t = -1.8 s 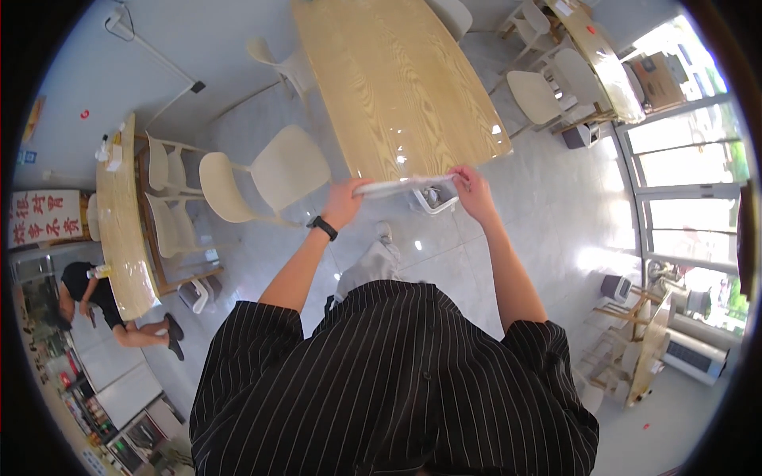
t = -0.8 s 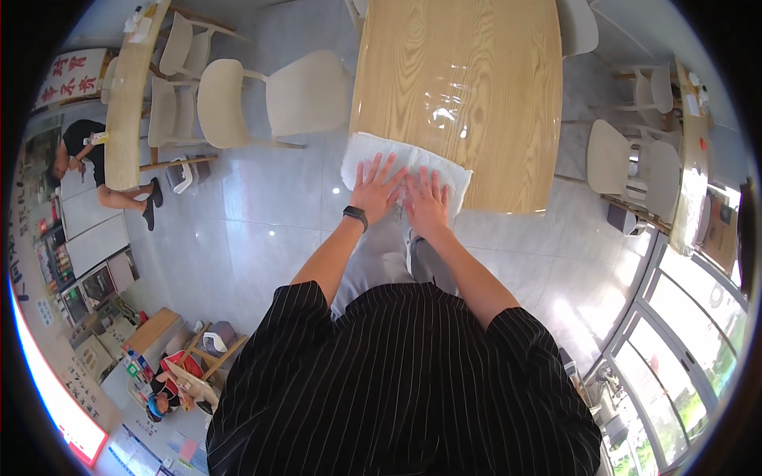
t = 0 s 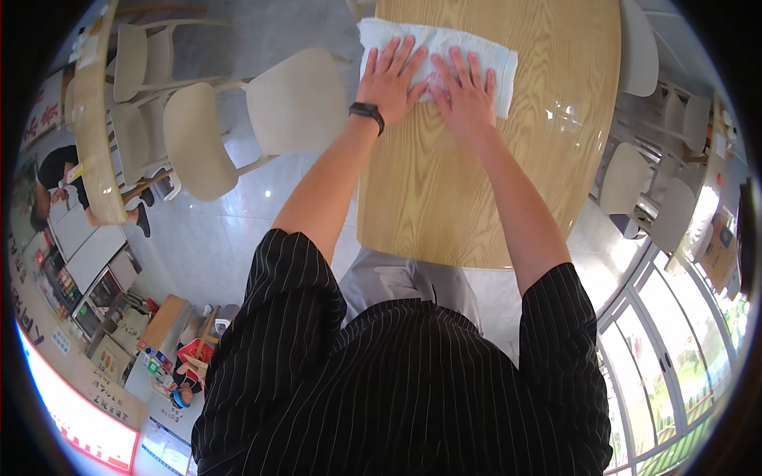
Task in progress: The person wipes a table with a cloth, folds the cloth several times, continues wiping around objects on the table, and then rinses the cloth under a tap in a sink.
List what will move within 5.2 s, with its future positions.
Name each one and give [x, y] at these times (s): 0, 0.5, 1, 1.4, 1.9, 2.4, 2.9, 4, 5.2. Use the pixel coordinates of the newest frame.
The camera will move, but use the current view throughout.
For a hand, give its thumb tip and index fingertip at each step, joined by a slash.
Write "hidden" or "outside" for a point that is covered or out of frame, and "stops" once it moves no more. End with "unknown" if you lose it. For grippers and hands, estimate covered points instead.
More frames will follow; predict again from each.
white cloth with pink print: [436, 64] [450, 39] [430, 117] [420, 202] [464, 217] [486, 162] [497, 148] [546, 46] [501, 148]
left hand: [425, 83]/[425, 49] [437, 48]/[436, 13] [417, 140]/[417, 107] [412, 223]/[411, 195] [457, 236]/[466, 213] [478, 186]/[485, 154] [455, 157]/[474, 147] [542, 61]/[556, 42] [499, 162]/[509, 144]
right hand: [434, 88]/[436, 57] [446, 52]/[452, 23] unknown

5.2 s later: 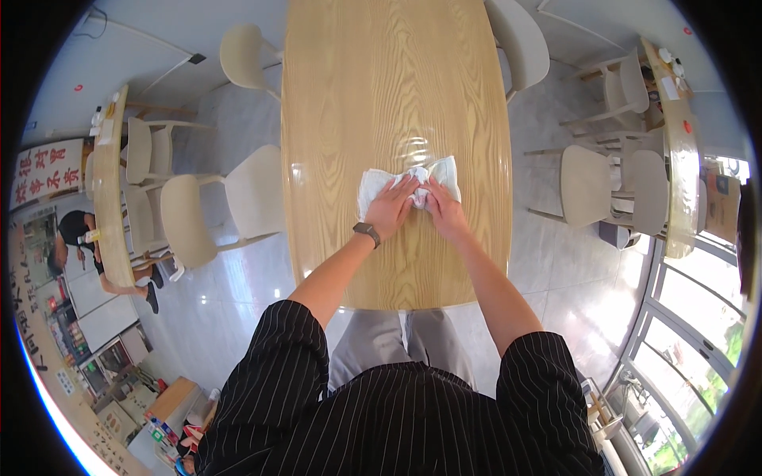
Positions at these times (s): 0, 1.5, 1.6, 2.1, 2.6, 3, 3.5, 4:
white cloth with pink print: [411, 187] [391, 212] [386, 208] [377, 198] [399, 190] [384, 198] [309, 229] [371, 260]
left hand: [411, 199]/[417, 181] [379, 199]/[375, 200] [368, 205]/[364, 195] [332, 192]/[332, 184] [369, 170]/[381, 173] [366, 179]/[378, 179] [315, 238]/[313, 223] [384, 269]/[379, 248]
right hand: [430, 196]/[425, 184] [410, 186]/[414, 188] [403, 183]/[405, 181] [418, 181]/[414, 173] [428, 157]/[426, 156] [382, 196]/[382, 182] [477, 214]/[471, 208] [464, 250]/[460, 243]

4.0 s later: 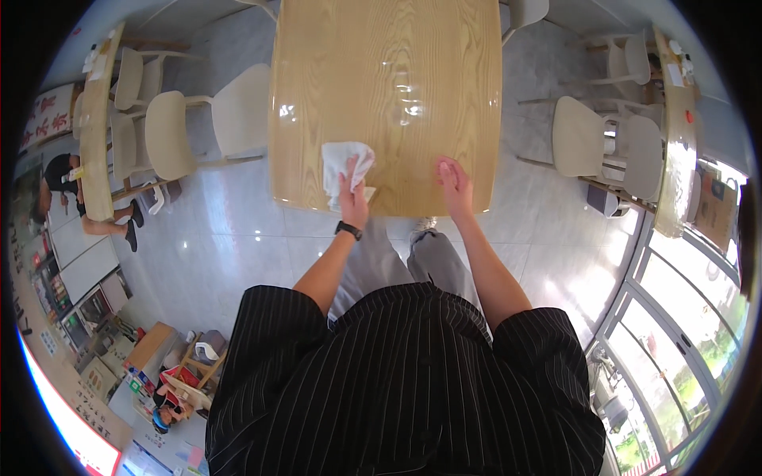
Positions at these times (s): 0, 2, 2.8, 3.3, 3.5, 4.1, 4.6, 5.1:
white cloth with pink print: [346, 170] [445, 166] [459, 112] [453, 92] [397, 111] [289, 167] [404, 55] [417, 179]
left hand: [360, 179]/[356, 158] [469, 168]/[456, 148] [486, 114]/[466, 94] [480, 86]/[455, 68] [423, 96]/[391, 86] [281, 153]/[261, 164] [432, 43]/[398, 29] [439, 150]/[401, 154]
right hand: [444, 164]/[440, 159] [495, 177]/[488, 169] [492, 70]/[485, 68] [480, 52]/[487, 57] [481, 52]/[490, 56] [489, 60]/[499, 54] [489, 60]/[496, 53] [476, 58]/[477, 48]

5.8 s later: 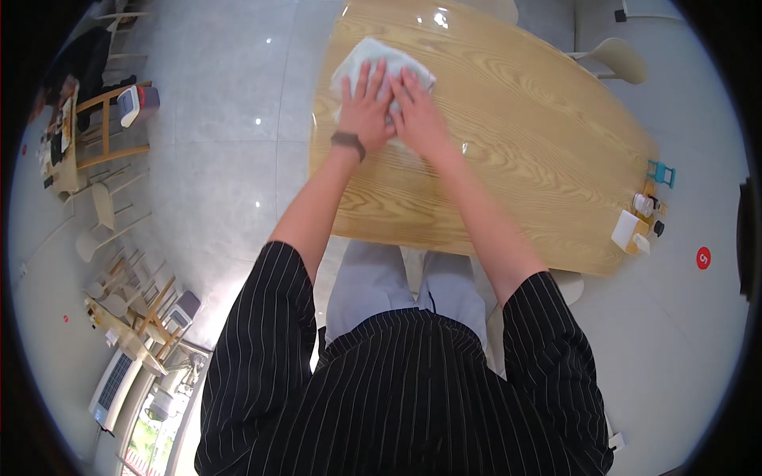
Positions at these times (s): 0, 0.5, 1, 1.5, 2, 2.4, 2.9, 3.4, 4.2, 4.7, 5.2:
white cloth with pink print: [382, 83] [397, 174] [477, 98] [568, 101] [563, 132] [546, 171] [550, 164] [540, 159] [530, 154] [533, 156] [530, 161]
left hand: [400, 116]/[399, 75] [409, 211]/[417, 172] [499, 131]/[511, 97] [572, 110]/[581, 103] [561, 151]/[580, 145] [543, 185]/[558, 186] [550, 157]/[554, 131] [544, 125]/[537, 119] [521, 125]/[512, 115] [516, 139]/[506, 132] [505, 156]/[500, 141]
right hand: [397, 112]/[396, 82] [409, 209]/[411, 174] [497, 163]/[511, 139] [548, 179]/[562, 164] [570, 186]/[581, 175] [578, 192]/[588, 182] [583, 193]/[583, 181] [577, 190]/[579, 180] [555, 132]/[552, 126] stops

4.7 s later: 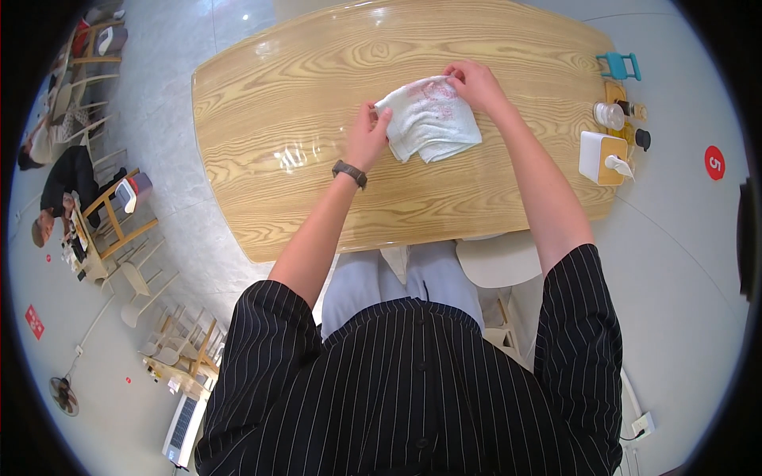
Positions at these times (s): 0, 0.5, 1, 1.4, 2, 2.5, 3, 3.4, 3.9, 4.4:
white cloth with pink print: [429, 119] [427, 126] [440, 131] [445, 133] [434, 20] [489, 93] [432, 26] [437, 201] [402, 50] [434, 105]
left hand: [394, 113]/[388, 110] [392, 135]/[383, 122] [418, 131]/[414, 120] [441, 164]/[449, 135] [426, 39]/[446, 20] [482, 118]/[505, 109] [426, 41]/[453, 31] [432, 217]/[453, 211] [374, 66]/[393, 48] [431, 115]/[456, 109]
right hand: [449, 80]/[448, 76] [451, 82]/[445, 78] [475, 101]/[464, 95] [464, 148]/[454, 134] [490, 132]/[489, 114] [510, 128]/[515, 110] [507, 152]/[512, 136] [486, 156]/[488, 139] [487, 163]/[490, 148] [482, 194]/[487, 181]

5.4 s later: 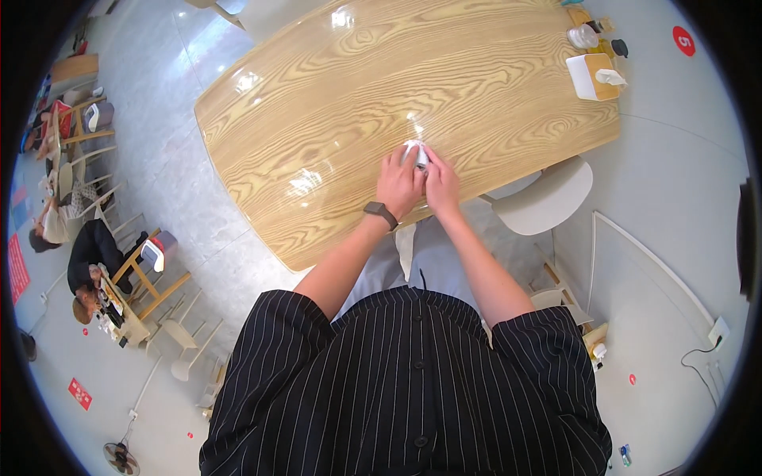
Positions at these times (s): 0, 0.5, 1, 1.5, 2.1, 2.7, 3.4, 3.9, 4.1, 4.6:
white cloth with pink print: [414, 156] [365, 118] [397, 187] [418, 186] [510, 133] [491, 45] [500, 18] [516, 37] [543, 85] [547, 84]
white tissue box with wooden lid: [594, 76] [594, 76] [594, 76] [594, 76] [594, 76] [583, 79] [583, 86] [600, 123] [602, 124] [612, 132]
left hand: [418, 172]/[417, 147] [369, 134]/[373, 110] [392, 200]/[411, 189] [415, 208]/[433, 199] [508, 148]/[524, 135] [490, 69]/[501, 50] [495, 37]/[508, 22] [509, 59]/[527, 49] [529, 92]/[548, 87] [547, 106]/[561, 96]
right hand: [429, 159]/[424, 148] [482, 157]/[460, 156] [489, 168]/[468, 164] [501, 167]/[480, 161] [558, 129]/[564, 126] [557, 99]/[603, 93] [555, 106]/[598, 97] [570, 140]/[611, 144] [572, 141]/[612, 146] [579, 149]/[617, 145]

